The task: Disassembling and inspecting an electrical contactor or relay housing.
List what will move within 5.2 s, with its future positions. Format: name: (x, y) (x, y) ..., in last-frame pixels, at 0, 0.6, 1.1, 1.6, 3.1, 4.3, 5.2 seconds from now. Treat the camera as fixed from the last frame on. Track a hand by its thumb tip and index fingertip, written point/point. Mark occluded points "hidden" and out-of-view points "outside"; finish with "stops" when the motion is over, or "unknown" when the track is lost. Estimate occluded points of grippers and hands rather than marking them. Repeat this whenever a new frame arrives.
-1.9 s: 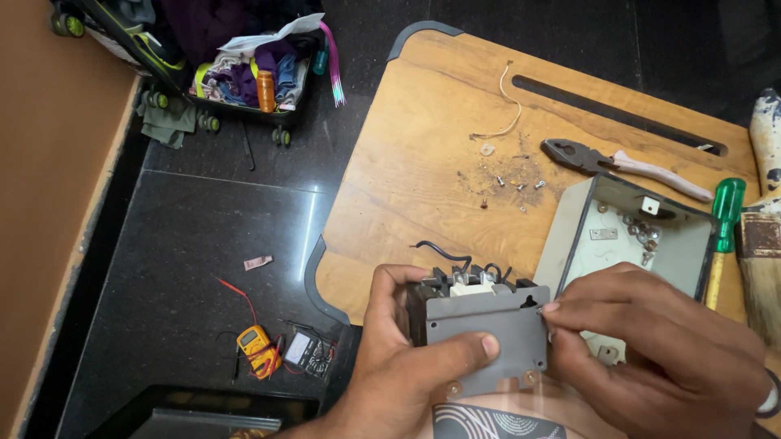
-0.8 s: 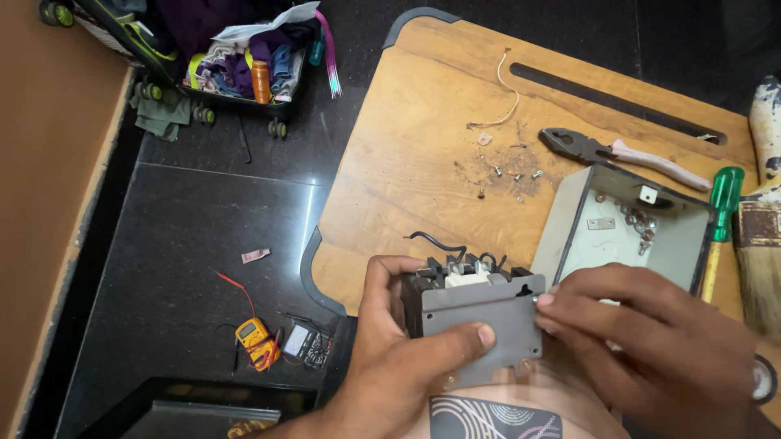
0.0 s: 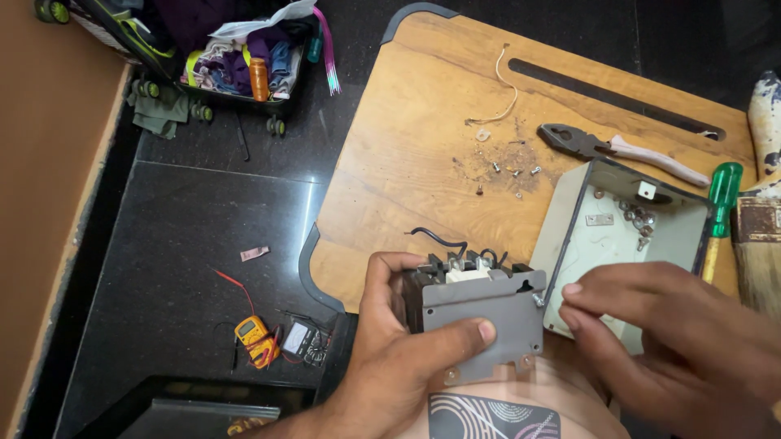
black contactor with grey metal plate: (476, 316) (478, 316) (480, 314) (478, 308) (479, 307) (487, 303) (488, 295)
small silver screw: (538, 300) (542, 296) (545, 294) (544, 293) (544, 286) hidden (561, 289)
left hand: (478, 329)/(430, 267) (484, 329)/(428, 266) (486, 329)/(431, 264) (482, 325)/(432, 264) (487, 323)/(431, 261) (503, 325)/(437, 253) (505, 327)/(435, 250)
right hand: (565, 326)/(574, 297) (537, 301)/(562, 295) (540, 298)/(569, 292) (549, 312)/(573, 293) (546, 305)/(562, 287) (547, 290)/(575, 295) (564, 296)/(586, 290)

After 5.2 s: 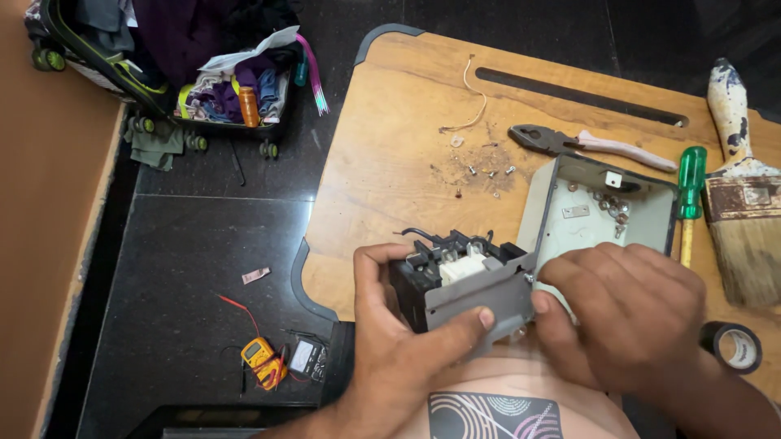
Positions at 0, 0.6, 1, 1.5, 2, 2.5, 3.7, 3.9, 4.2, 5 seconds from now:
black contactor with grey metal plate: (465, 290) (464, 288) (461, 281) (457, 275) (460, 278) (466, 283) (495, 239) (485, 228) (491, 212) (500, 220)
small silver screw: (530, 278) (526, 269) (522, 266) (515, 260) hidden hidden (521, 188) (484, 173) (484, 157) (501, 163)
left hand: (481, 319)/(414, 254) (482, 313)/(412, 247) (481, 309)/(407, 244) (476, 303)/(401, 240) (482, 311)/(410, 246) (486, 319)/(413, 246) (475, 282)/(472, 208) (467, 267)/(467, 207) (474, 247)/(474, 199) (502, 262)/(476, 195)
right hand: (533, 285)/(552, 277) (525, 273)/(545, 270) (525, 271)/(541, 266) (528, 267)/(543, 264) (519, 271)/(519, 242) (533, 285)/(531, 247) (546, 219)/(494, 166) (517, 201)/(476, 163) (513, 178)/(471, 145) (524, 190)/(469, 143)

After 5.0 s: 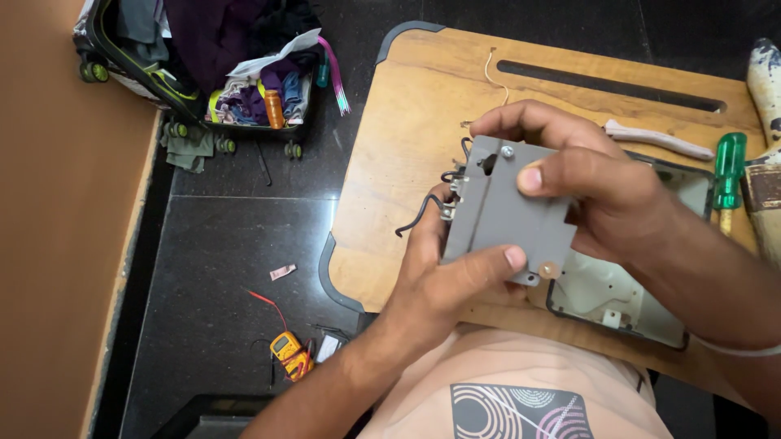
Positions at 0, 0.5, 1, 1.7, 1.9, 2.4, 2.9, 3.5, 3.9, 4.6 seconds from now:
black contactor with grey metal plate: (508, 210) (453, 152) (397, 131) (403, 133) (400, 130) stops
small silver screw: (508, 152) (444, 104) (374, 97) (382, 99) (376, 99) (375, 102) (375, 102) (381, 107) (389, 111) (381, 102)
small silver screw: hidden hidden hidden hidden (465, 177) (454, 171) (450, 170) (454, 162) (455, 163) (446, 162)
left hand: (509, 251)/(485, 187) (460, 185)/(448, 140) (412, 156)/(403, 122) (416, 158)/(399, 128) (416, 155)/(395, 123) (416, 156)/(393, 125) (419, 154)/(392, 121) (425, 155)/(372, 116) (428, 157)/(369, 114) (424, 152)/(378, 114)
right hand: (530, 178)/(476, 135) (513, 98)/(483, 81) (510, 171)/(496, 160) (494, 169)/(489, 161) (477, 181)/(470, 171) (468, 175)/(462, 169) (463, 177)/(456, 167) (466, 166)/(458, 163) (465, 168)/(457, 164) (458, 163)/(465, 147)

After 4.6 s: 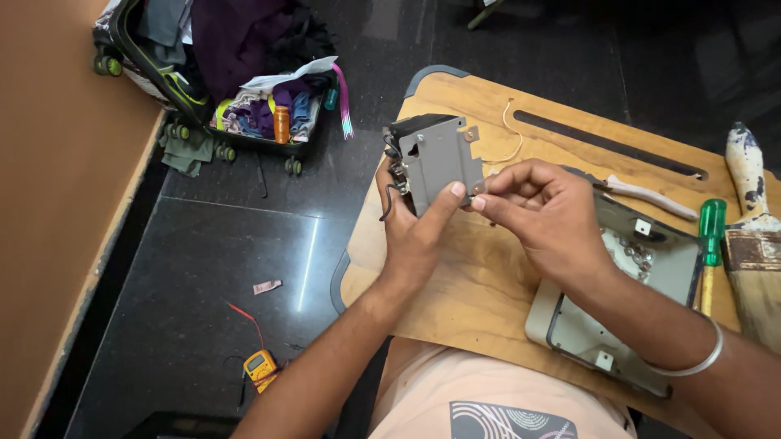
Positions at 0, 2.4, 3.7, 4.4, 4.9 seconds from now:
black contactor with grey metal plate: (434, 162) (433, 118) (440, 135) (444, 138) (421, 133)
small silver screw: (420, 137) (414, 81) (425, 103) (433, 104) (402, 99)
small silver screw: (472, 200) (468, 147) (469, 168) (496, 239) (515, 290)
green-handled screwdriver with yellow shaft: (710, 262) (668, 214) (629, 206) (607, 226) (725, 259)
left hand: (455, 188)/(412, 147) (461, 144)/(414, 111) (465, 160)/(411, 122) (470, 164)/(416, 124) (445, 160)/(400, 128)
right hand: (483, 202)/(491, 189) (768, 223)/(771, 200) (717, 231)/(740, 209) (674, 267)/(711, 236) (689, 277)/(700, 254)

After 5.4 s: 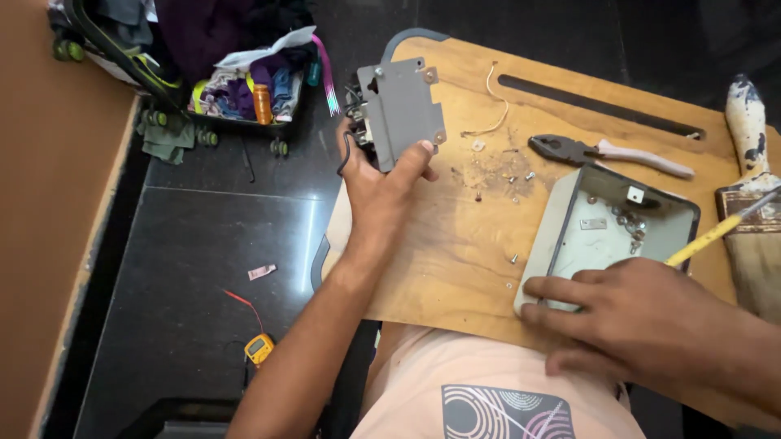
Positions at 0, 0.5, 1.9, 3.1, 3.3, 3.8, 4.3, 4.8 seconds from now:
black contactor with grey metal plate: (398, 113) (402, 111) (402, 113) (482, 153) (482, 152) (484, 154) (483, 163) (483, 165)
small silver screw: (378, 72) (385, 67) (377, 71) (456, 106) (456, 106) (457, 110) (458, 119) (460, 119)
small silver screw: (514, 259) (514, 259) hidden hidden hidden (523, 200) (529, 207) (532, 217)
green-handled screwdriver with yellow shaft: (696, 246) (675, 208) (597, 212) (660, 176) (652, 179) (603, 239) (598, 241) (625, 259)
open grey metal enclosure box: (608, 246) (639, 258) (651, 255) (622, 274) stops
left hand: (422, 141)/(378, 105) (428, 144)/(384, 105) (425, 144)/(404, 115) (502, 187)/(494, 163) (503, 186)/(496, 162) (504, 189)/(501, 169) (511, 200)/(499, 175) (512, 203)/(487, 176)
right hand: (559, 365)/(534, 313) (564, 285)/(530, 264) (524, 297)/(512, 286) (539, 211)/(531, 199) (540, 205)/(530, 194) (530, 208)/(547, 190) (529, 219)/(543, 176) (548, 228)/(556, 205)

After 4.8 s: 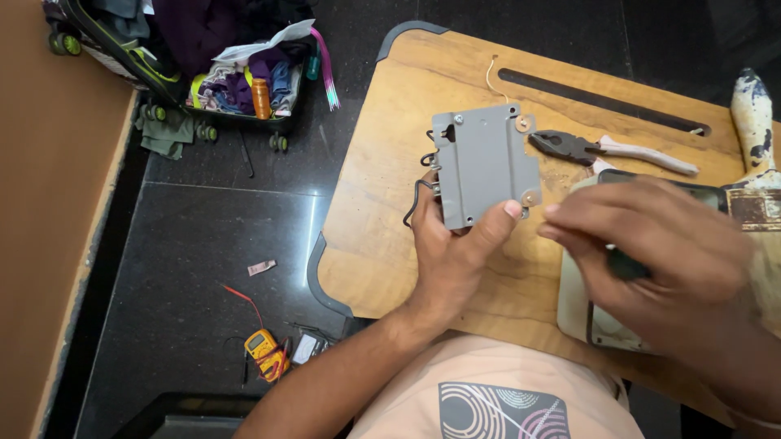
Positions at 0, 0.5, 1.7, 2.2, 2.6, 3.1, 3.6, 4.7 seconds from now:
black contactor with grey metal plate: (482, 165) (485, 167) (487, 165) (490, 163) (490, 158) (491, 158) (495, 156) (507, 164)
small silver screw: (459, 118) (460, 121) (462, 122) (465, 120) (465, 114) (466, 113) (471, 112) (492, 114)
small silver screw: (533, 218) (536, 228) (530, 206) (535, 203) (538, 201) (535, 202) hidden hidden
green-handled screwdriver with yellow shaft: (627, 261) (626, 267) (598, 245) (595, 253) (623, 234) (605, 239) (715, 178) (706, 143)
left hand: (511, 203)/(485, 175) (515, 207)/(483, 171) (517, 202)/(484, 169) (518, 204)/(484, 169) (520, 200)/(492, 170) (522, 199)/(497, 170) (518, 197)/(494, 170) (520, 205)/(509, 171)
right hand: (549, 229)/(558, 206) (558, 245)/(549, 224) (543, 218)/(546, 202) (537, 229)/(534, 205) (549, 206)/(558, 189) (541, 205)/(553, 193) (559, 209)/(551, 191) (540, 235)/(557, 207)

